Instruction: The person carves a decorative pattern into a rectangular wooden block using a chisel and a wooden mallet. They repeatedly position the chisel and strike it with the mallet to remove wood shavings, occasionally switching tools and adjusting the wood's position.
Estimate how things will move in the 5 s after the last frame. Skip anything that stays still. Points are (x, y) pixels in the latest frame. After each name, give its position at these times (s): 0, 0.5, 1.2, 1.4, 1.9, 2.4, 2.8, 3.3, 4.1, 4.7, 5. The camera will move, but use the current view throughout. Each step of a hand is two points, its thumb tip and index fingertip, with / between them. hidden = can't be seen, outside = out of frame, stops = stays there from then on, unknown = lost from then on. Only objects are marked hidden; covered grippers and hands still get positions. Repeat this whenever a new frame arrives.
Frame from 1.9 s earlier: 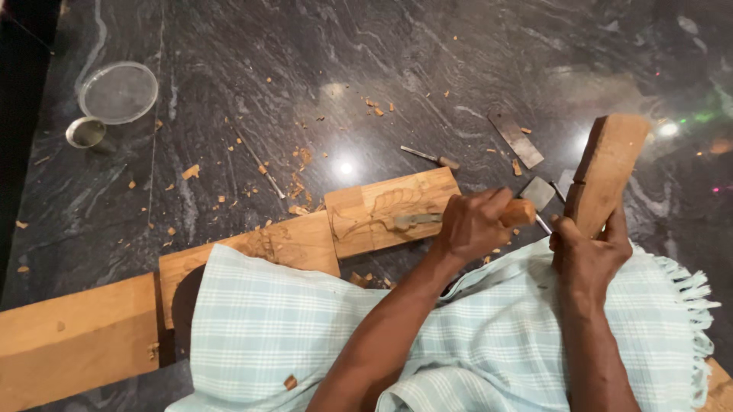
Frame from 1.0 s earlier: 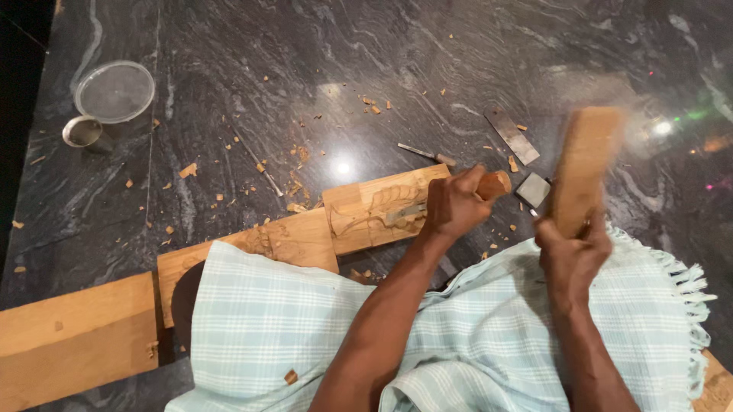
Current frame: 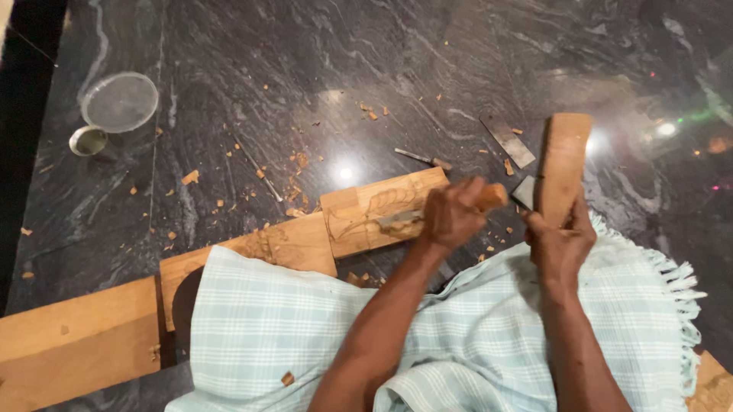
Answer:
wooden-handled chisel: (451, 207) (449, 196) (444, 189) (443, 189) (440, 189) (439, 191) (452, 207) (440, 201) (440, 213) (441, 201) (439, 197)
wooden block mallet: (562, 177) (571, 182) (556, 163) (535, 165) (538, 160) (539, 163) (585, 167) (591, 167) (543, 189) (516, 193) (526, 190)
left hand: (485, 200)/(480, 193) (477, 191)/(471, 179) (472, 183)/(465, 171) (472, 183)/(465, 170) (466, 181)/(462, 169) (464, 184)/(461, 175) (499, 201)/(478, 195) (469, 197)/(464, 189) (490, 209)/(469, 202) (470, 198)/(466, 187) (471, 188)/(465, 185)
right hand: (528, 216)/(564, 184) (533, 216)/(568, 182) (521, 209)/(534, 182) (515, 206)/(533, 172) (514, 203)/(522, 177) (512, 205)/(528, 175) (545, 206)/(573, 177) (555, 205)/(579, 189) (512, 224)/(531, 199) (500, 231)/(520, 194) (501, 232)/(521, 193)

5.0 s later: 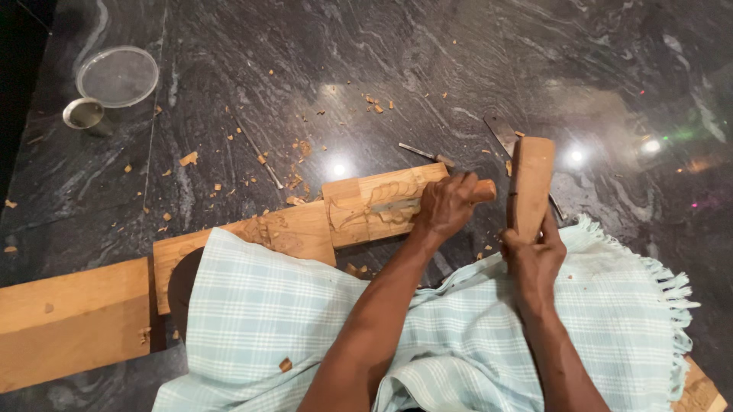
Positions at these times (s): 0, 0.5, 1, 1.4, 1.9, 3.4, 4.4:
wooden-handled chisel: (443, 198) (437, 204) (310, 182) (298, 196) (311, 192) (315, 196) (324, 170)
wooden block mallet: (530, 196) (523, 204) (539, 231) (523, 255) (490, 243) (485, 237) (486, 235)
left hand: (475, 191)/(469, 188) (464, 199)/(465, 190) (338, 157)/(313, 132) (319, 178)/(299, 152) (340, 187)/(328, 168) (346, 193)/(341, 192) (326, 161)/(324, 163)
right hand: (504, 236)/(524, 199) (504, 236)/(523, 201) (499, 244)/(510, 216) (480, 255)/(485, 239) (462, 256)/(467, 230) (453, 256)/(477, 249) (453, 263)/(478, 254)

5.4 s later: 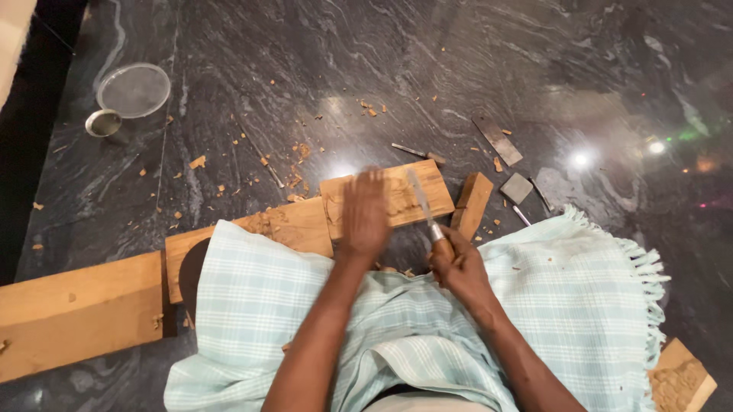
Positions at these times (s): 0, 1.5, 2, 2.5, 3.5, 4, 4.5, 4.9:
wooden-handled chisel: (435, 229) (446, 240) (471, 213) (364, 168) (377, 171) (388, 171) (395, 171) (398, 177)
wooden block mallet: (472, 206) (472, 206) (472, 206) (473, 209) (473, 203) (478, 193) (491, 96) (504, 80)
left hand: (387, 208)/(383, 171) (456, 259)/(473, 227) (490, 216)/(480, 176) (387, 147)/(378, 129) (396, 157)/(396, 150) (408, 162)/(410, 155) (416, 165)/(417, 158) (416, 174)/(416, 167)
right hand: (430, 254)/(430, 229) (451, 262)/(451, 246) (537, 189)/(513, 194) (447, 227)/(491, 195) (452, 218)/(455, 213) (452, 217)/(463, 203) (475, 152)/(486, 95) (474, 143)/(494, 78)

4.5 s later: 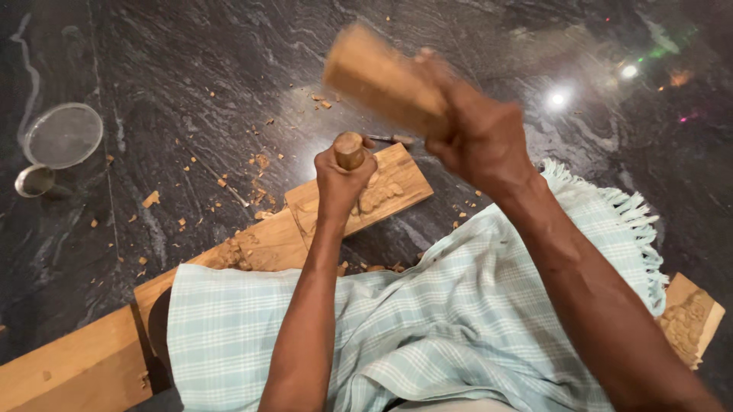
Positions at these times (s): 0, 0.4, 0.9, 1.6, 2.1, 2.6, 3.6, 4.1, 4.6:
wooden-handled chisel: (352, 166) (357, 171) (327, 171) (345, 168) (357, 169) (365, 165) (339, 174) (355, 166) (363, 162)
wooden block mallet: (395, 89) (396, 71) (477, 126) (479, 132) (398, 131) (393, 137) (460, 142) (390, 149) (388, 92)
left hand: (374, 155)/(373, 146) (376, 163)/(374, 156) (347, 152)/(346, 147) (368, 145)/(367, 144) (380, 157)/(377, 153) (386, 162)/(386, 154) (362, 147)/(360, 147) (381, 150)/(377, 148) (387, 153)/(383, 148)
right hand: (431, 131)/(425, 66) (425, 124)/(426, 47) (458, 173)/(506, 112) (456, 185)/(499, 126) (439, 146)/(428, 92) (433, 156)/(423, 102) (449, 190)/(490, 121) (427, 175)/(431, 108) (421, 146)/(421, 76)

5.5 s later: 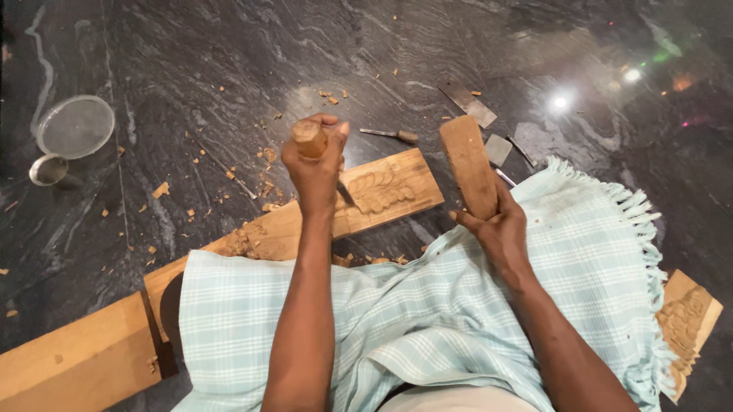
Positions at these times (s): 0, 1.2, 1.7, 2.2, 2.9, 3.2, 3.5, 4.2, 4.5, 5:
wooden-handled chisel: (324, 164) (337, 155) (354, 156) (351, 158) (353, 155) (312, 151) (334, 164) (339, 165) (347, 173) (349, 174)
wooden block mallet: (471, 172) (466, 170) (440, 112) (358, 120) (361, 120) (440, 106) (463, 144) (452, 138) (408, 104) (370, 129)
left hand: (341, 127)/(332, 121) (354, 117)/(351, 118) (374, 141)/(370, 135) (373, 143)/(368, 131) (375, 148)/(371, 139) (334, 127)/(325, 109) (358, 130)/(350, 129) (359, 137)/(354, 132) (365, 156)/(362, 148) (371, 160)/(367, 150)
right hand: (451, 216)/(483, 170) (450, 215)/(478, 168) (429, 172)/(466, 98) (413, 132)/(377, 77) (406, 143)/(372, 87) (447, 161)/(473, 86) (458, 194)/(489, 126) (448, 192)/(482, 122) (413, 169)/(444, 87) (414, 154)/(395, 99)

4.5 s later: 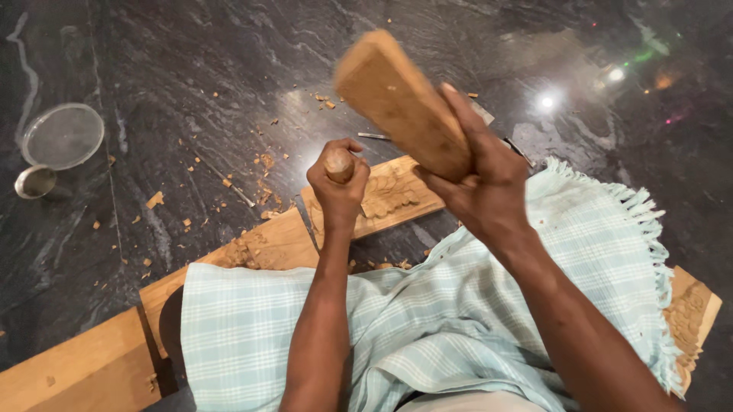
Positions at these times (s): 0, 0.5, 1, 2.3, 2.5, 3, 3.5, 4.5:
wooden-handled chisel: (345, 180) (346, 180) (336, 181) (363, 182) (363, 180) (291, 167) (293, 179) (387, 204)
wooden block mallet: (408, 110) (369, 135) (422, 120) (383, 154) (390, 146) (459, 194) (454, 200) (471, 208)
left hand: (363, 162)/(359, 154) (368, 166)/(364, 156) (353, 155)/(352, 151) (389, 166)/(379, 154) (386, 165)/(379, 157) (303, 142)/(302, 124) (300, 148)/(297, 136) (413, 178)/(411, 164)
right hand: (413, 174)/(444, 93) (412, 159)/(394, 105) (439, 169)/(460, 96) (420, 164)/(396, 118) (429, 166)/(408, 114) (443, 218)/(451, 210) (437, 219)/(444, 212) (387, 254)/(400, 202)

